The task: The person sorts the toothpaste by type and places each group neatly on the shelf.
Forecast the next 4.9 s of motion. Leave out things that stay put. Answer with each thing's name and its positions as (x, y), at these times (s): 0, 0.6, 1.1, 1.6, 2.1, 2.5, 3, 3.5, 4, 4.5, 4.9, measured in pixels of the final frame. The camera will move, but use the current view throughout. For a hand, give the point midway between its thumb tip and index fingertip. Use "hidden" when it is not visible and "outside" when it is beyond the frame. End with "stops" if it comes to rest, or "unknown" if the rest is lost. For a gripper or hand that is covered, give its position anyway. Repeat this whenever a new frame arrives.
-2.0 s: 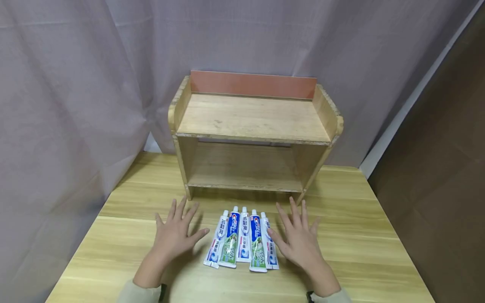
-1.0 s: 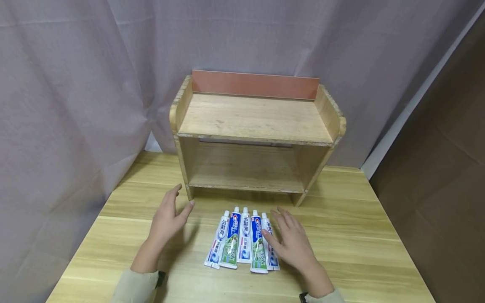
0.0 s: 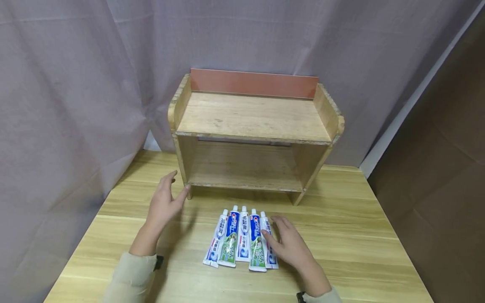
left hand: (191, 178) (192, 167) stops
right hand: (275, 223) (273, 232) (274, 234) (274, 236) (275, 236) (275, 236) (276, 236) (276, 235) (276, 234) (276, 231) (275, 229)

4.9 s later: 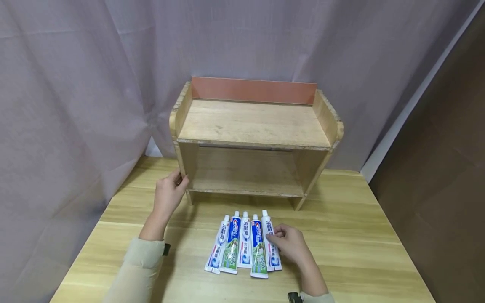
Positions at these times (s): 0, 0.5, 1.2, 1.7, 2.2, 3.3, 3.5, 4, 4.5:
white toothpaste tube: (271, 242) (270, 240) (270, 237) (271, 235) (271, 230) (271, 223) (270, 222) (269, 220) (269, 217)
right hand: (277, 234) (276, 233) (277, 231) (278, 228) (278, 223) (278, 216) (277, 216) (275, 214) (275, 211)

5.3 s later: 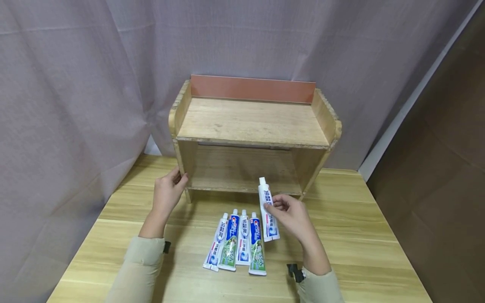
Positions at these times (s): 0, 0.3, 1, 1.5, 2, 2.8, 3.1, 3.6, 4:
white toothpaste tube: (268, 210) (269, 206) (272, 196) (275, 189) (278, 180) (280, 165) (283, 155) (286, 135) (290, 124)
right hand: (275, 204) (276, 201) (279, 190) (282, 184) (286, 175) (288, 160) (291, 150) (296, 129) (299, 118)

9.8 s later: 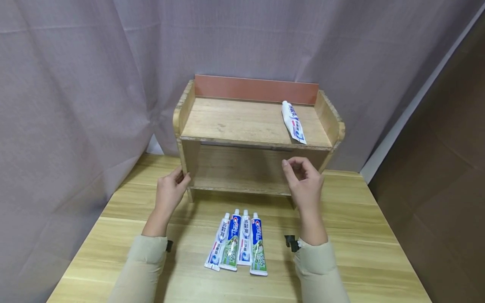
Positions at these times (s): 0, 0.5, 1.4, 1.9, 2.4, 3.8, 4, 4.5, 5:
right hand: (293, 163) (284, 178) (277, 195) (274, 202) (272, 208) (264, 231) (264, 232) stops

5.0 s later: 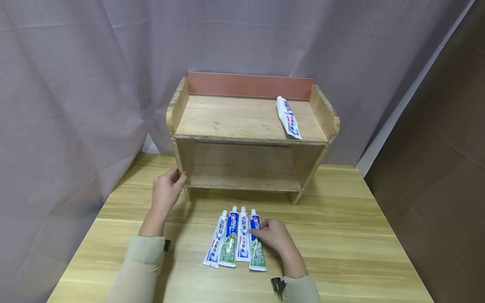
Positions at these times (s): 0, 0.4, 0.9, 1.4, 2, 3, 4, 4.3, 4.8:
blue and green toothpaste tube: (256, 240) (257, 241) (257, 240) (258, 239) (259, 237) (255, 235) (257, 228) (256, 226) (257, 220)
right hand: (262, 232) (264, 231) (264, 231) (265, 231) (266, 228) (264, 226) (265, 220) (265, 218) (265, 210)

